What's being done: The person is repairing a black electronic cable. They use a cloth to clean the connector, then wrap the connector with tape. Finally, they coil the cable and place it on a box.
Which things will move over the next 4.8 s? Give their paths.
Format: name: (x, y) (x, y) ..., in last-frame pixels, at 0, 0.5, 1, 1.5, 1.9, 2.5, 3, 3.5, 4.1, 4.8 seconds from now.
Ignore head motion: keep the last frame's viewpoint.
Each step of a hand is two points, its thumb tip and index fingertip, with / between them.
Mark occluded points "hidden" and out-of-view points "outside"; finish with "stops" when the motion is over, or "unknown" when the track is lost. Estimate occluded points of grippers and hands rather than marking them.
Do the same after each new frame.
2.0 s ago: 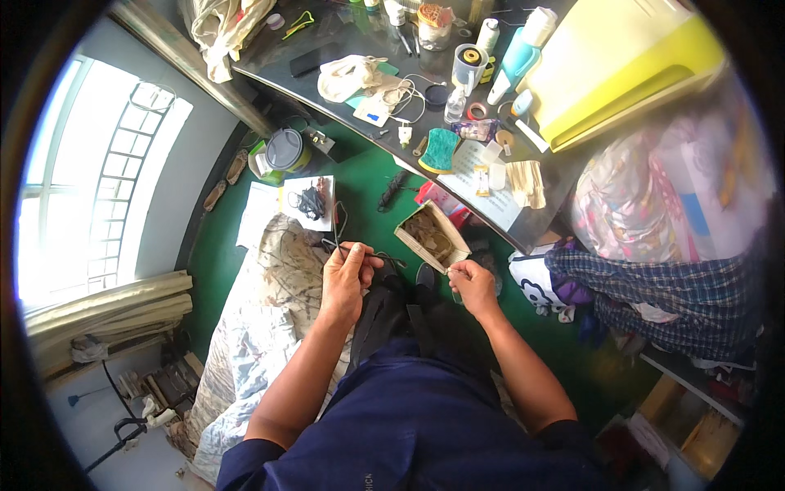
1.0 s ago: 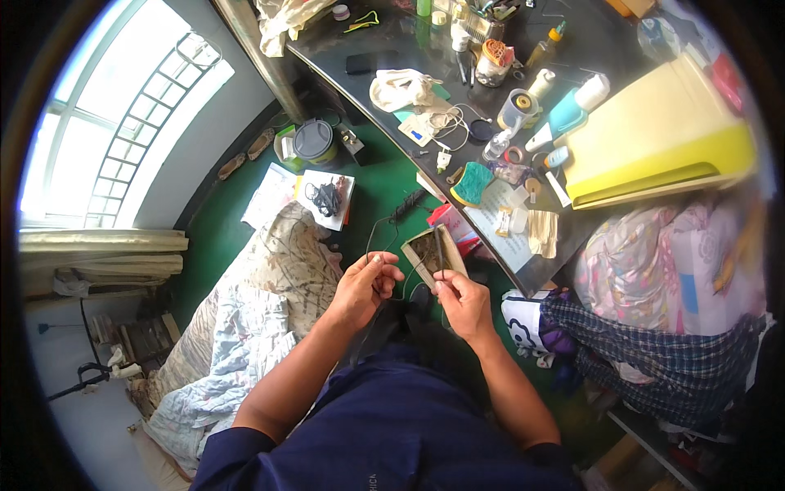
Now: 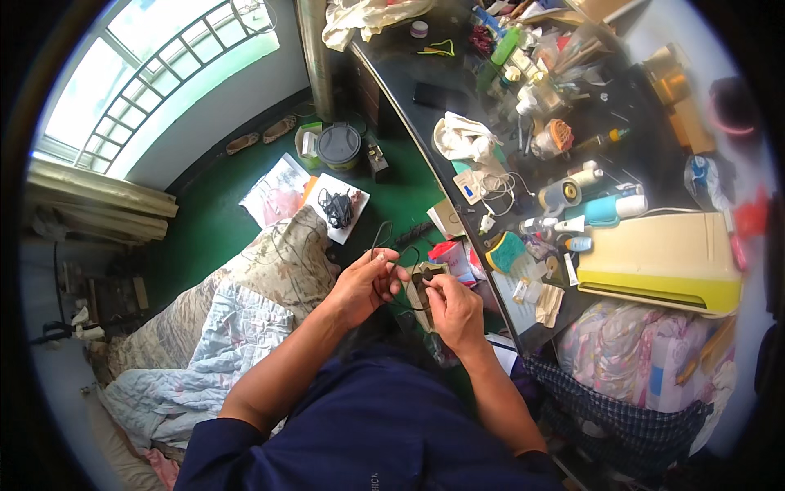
black electronic cable: (395, 260) (361, 238) (348, 233) (346, 232) (348, 231) (382, 224) (389, 244) (376, 239) (351, 208) (360, 226)
left hand: (383, 256)/(396, 257) (362, 243)/(377, 254) (362, 263)/(365, 259) (351, 246)/(366, 246) (359, 254)/(377, 257) (330, 229)/(327, 204) (359, 238)/(369, 201) (363, 237)/(373, 230) (326, 201)/(336, 204) (332, 227)/(338, 231)
right hand: (431, 290)/(435, 284) (396, 262)/(387, 256) (373, 254)/(377, 263) (371, 265)/(370, 255) (371, 273)/(371, 265) (394, 277)/(390, 276) (396, 288)/(392, 286) (390, 258)/(385, 252) (368, 264)/(370, 248) (413, 221)/(411, 218)

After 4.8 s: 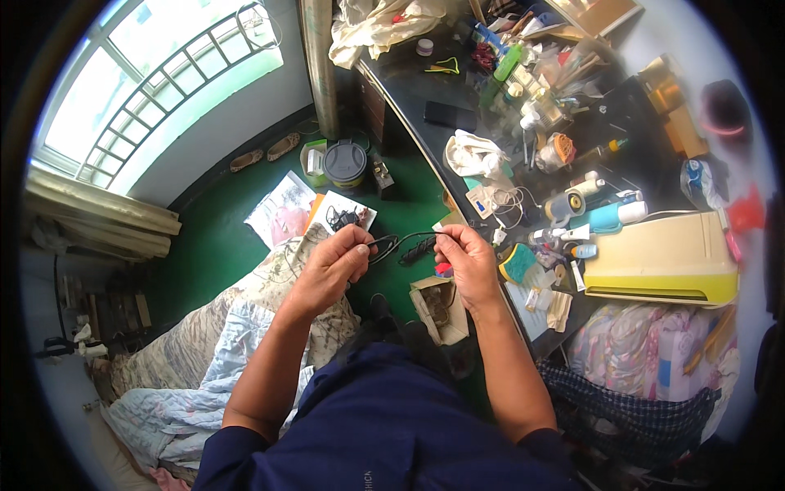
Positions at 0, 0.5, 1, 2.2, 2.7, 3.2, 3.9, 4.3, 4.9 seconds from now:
black electronic cable: (390, 244) (394, 264) (380, 278) (373, 214) (360, 217) (398, 256) (390, 250) (392, 256) (405, 265)
left hand: (365, 246)/(371, 250) (374, 246)/(381, 256) (399, 260)/(413, 260) (346, 224)/(359, 229) (370, 222)/(373, 225) (394, 258)/(399, 269) (364, 237)/(374, 251) (371, 244)/(377, 261) (390, 261)/(393, 278)
right hand: (439, 238)/(436, 235) (428, 255)/(420, 248) (406, 263)/(395, 254) (425, 247)/(418, 240) (405, 279)/(403, 277) (410, 258)/(413, 251) (420, 256)/(418, 252) (448, 228)/(440, 231) (417, 233)/(408, 233)

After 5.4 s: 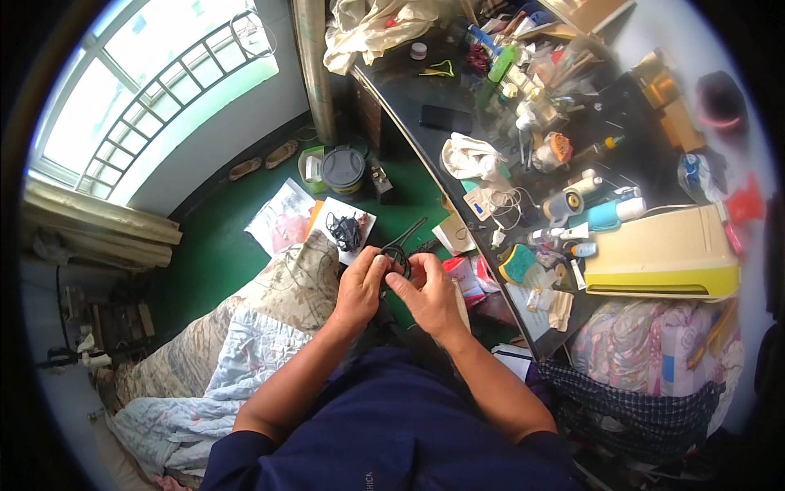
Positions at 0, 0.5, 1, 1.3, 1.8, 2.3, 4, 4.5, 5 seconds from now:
black electronic cable: (395, 258) (417, 247) (382, 237) (368, 233) (388, 248) (398, 258) (406, 269) (410, 274) (412, 296)
left hand: (384, 258)/(390, 267) (390, 264)/(397, 260) (362, 227)/(372, 239) (350, 216)/(360, 229) (359, 231)/(372, 245) (371, 245)/(384, 256) (401, 261)/(406, 275) (402, 264)/(411, 276) (403, 272)/(415, 291)
right hand: (393, 274)/(410, 262) (389, 280)/(409, 260) (398, 328)/(395, 324) (441, 321)/(443, 316) (416, 282)/(417, 273) (417, 278)/(420, 265) (415, 265)/(416, 262) (434, 243)/(433, 243) (412, 251)/(415, 248)

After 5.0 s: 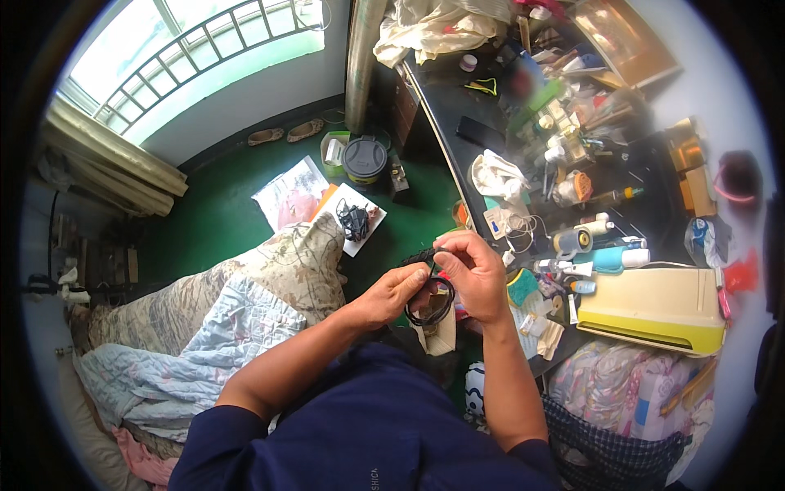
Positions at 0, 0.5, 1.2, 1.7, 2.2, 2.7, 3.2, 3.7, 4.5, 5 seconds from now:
black electronic cable: (429, 297) (424, 297) (405, 287) (405, 288) (409, 289) (411, 296) (409, 298) (389, 292) (411, 281) (376, 237)
left hand: (424, 272)/(430, 292) (429, 289)/(427, 276) (409, 283)/(413, 276) (412, 283)/(416, 278) (418, 279)/(418, 277) (417, 288)/(417, 289) (413, 287)/(411, 290) (392, 287)/(393, 286) (325, 290)/(327, 289) (315, 306)/(316, 305)
right hand: (441, 253)/(444, 251) (442, 263)/(441, 265) (415, 301)/(412, 291) (417, 302)/(413, 293) (429, 293)/(427, 283) (427, 289)/(430, 281) (425, 286)/(426, 277) (405, 303)/(403, 303) (410, 279)/(412, 278) (375, 236)/(381, 231)

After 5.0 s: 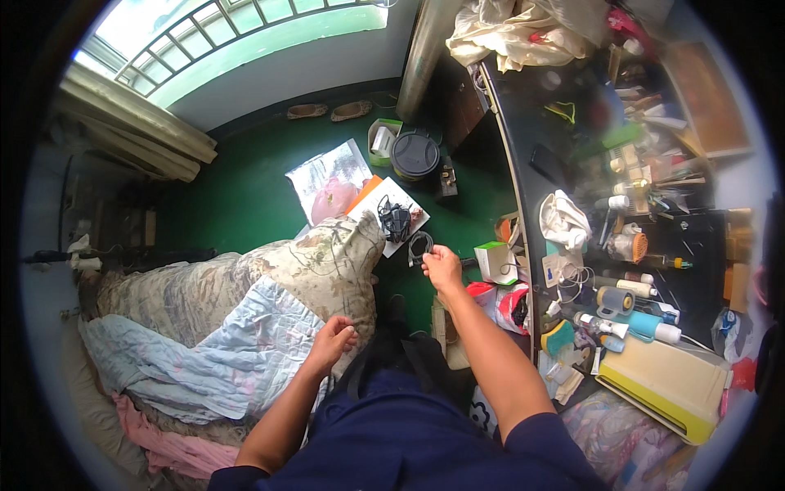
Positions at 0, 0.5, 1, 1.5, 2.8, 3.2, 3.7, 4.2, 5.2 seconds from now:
black electronic cable: (420, 247) (402, 225) (402, 225) (402, 225) hidden hidden hidden hidden hidden
left hand: (351, 327)/(352, 324) (359, 323)/(360, 320) (376, 321)/(378, 318) (381, 319)/(382, 316) (390, 289)/(390, 287) (353, 256)/(353, 256) (329, 273)/(330, 272) (324, 277)/(326, 279) (344, 273)/(343, 273)
right hand: (425, 256)/(431, 250) (456, 336)/(459, 333) (459, 391)/(460, 391) (458, 393)/(459, 392) (472, 399)/(470, 398) (490, 326)/(488, 325) (492, 318)/(491, 318) (484, 326)/(484, 325) (475, 358)/(473, 357)

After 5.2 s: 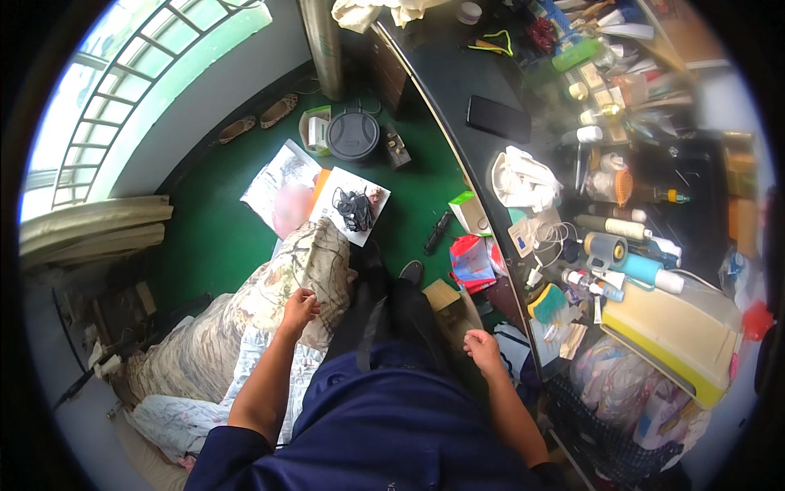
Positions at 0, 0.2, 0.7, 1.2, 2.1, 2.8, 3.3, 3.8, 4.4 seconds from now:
left hand: (315, 296)/(315, 295) (316, 303)/(316, 301) (324, 322)/(324, 320) (325, 310)/(325, 308) (329, 318)/(326, 315) (336, 277)/(335, 271) (345, 218)/(345, 215) (401, 220)/(398, 219) (425, 267)/(423, 263)
right hand: (467, 337)/(466, 335) (473, 325)/(472, 322) (480, 306)/(479, 303) (483, 314)/(482, 310) (479, 311)/(477, 309) (469, 339)/(469, 337) (455, 349)/(455, 346) (406, 380)/(403, 378) (400, 398)/(396, 395)

